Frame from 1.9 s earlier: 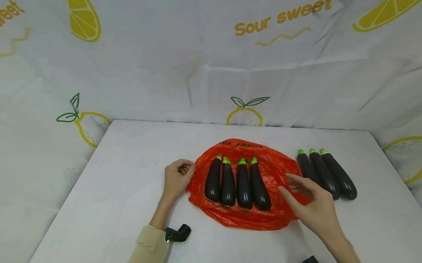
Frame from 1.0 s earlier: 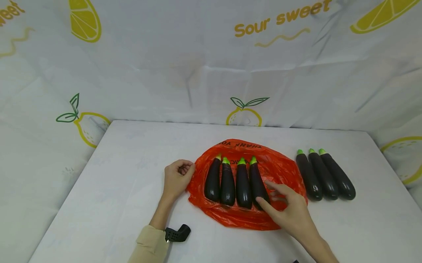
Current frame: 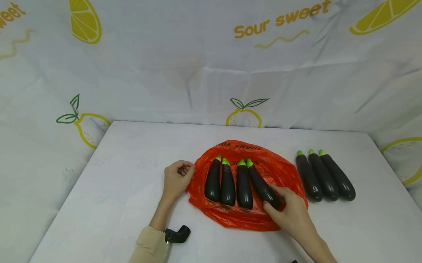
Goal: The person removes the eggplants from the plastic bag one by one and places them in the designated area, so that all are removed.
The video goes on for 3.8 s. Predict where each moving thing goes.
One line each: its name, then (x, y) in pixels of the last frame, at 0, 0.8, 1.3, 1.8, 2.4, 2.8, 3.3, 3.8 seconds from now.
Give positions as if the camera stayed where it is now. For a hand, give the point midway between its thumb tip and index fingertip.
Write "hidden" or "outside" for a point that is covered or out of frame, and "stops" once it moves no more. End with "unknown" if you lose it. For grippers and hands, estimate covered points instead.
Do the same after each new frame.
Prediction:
dark purple eggplant: (262, 187) (265, 186) (266, 188) (269, 188) (280, 183) (298, 176) (318, 171) (342, 167)
right hand: (271, 196) (273, 193) (273, 195) (277, 196) (290, 190) (308, 183) (328, 179) (356, 176)

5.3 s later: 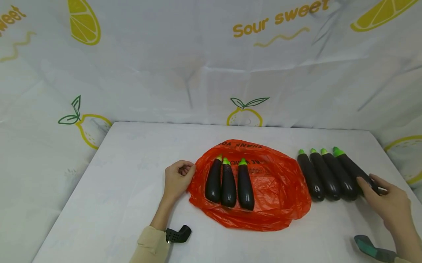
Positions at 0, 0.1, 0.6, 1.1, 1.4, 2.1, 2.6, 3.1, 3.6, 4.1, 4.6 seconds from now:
right hand: (377, 180) (378, 180) (374, 178) (373, 178) (373, 180) (379, 179) (364, 172) (335, 174) (300, 179) (276, 185) (259, 188)

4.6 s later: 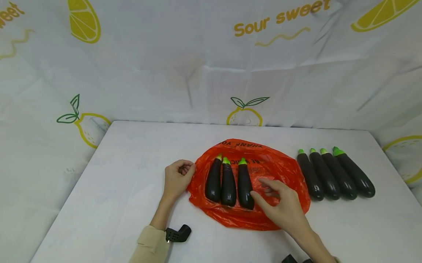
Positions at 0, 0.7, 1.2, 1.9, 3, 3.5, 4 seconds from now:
dark purple eggplant: (245, 186) (244, 185) (255, 183) (263, 185) (265, 184) (275, 180) (295, 176)
right hand: (259, 188) (251, 191) (262, 191) (268, 191) (274, 191) (286, 188) (307, 184)

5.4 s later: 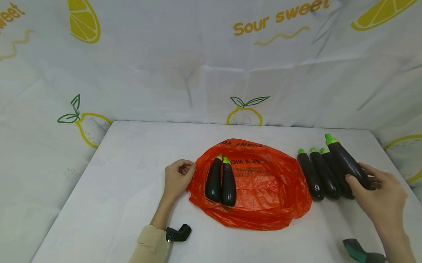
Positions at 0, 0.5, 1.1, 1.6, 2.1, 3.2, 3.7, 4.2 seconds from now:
dark purple eggplant: (349, 164) (369, 162) (375, 167) (367, 169) stops
right hand: (364, 173) (386, 168) (395, 173) (389, 176) (389, 176) (388, 169) (358, 166) (326, 168)

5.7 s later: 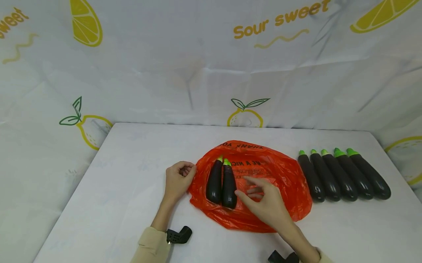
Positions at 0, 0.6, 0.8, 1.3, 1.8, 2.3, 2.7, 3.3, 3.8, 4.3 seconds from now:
dark purple eggplant: (229, 186) (229, 186) (230, 185) (239, 184) (264, 182) (255, 189) (255, 189) (270, 184) (291, 193) (314, 212)
right hand: (244, 186) (236, 187) (237, 186) (246, 187) (270, 189) (265, 190) (261, 195) (275, 190) (298, 200) (320, 219)

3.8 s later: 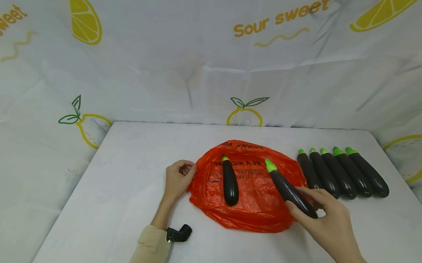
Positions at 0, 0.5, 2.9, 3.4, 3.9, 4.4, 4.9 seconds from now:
dark purple eggplant: (291, 191) (314, 210) (344, 234) stops
right hand: (297, 198) (319, 217) (358, 243) (359, 242) (353, 242) (330, 218) (304, 202)

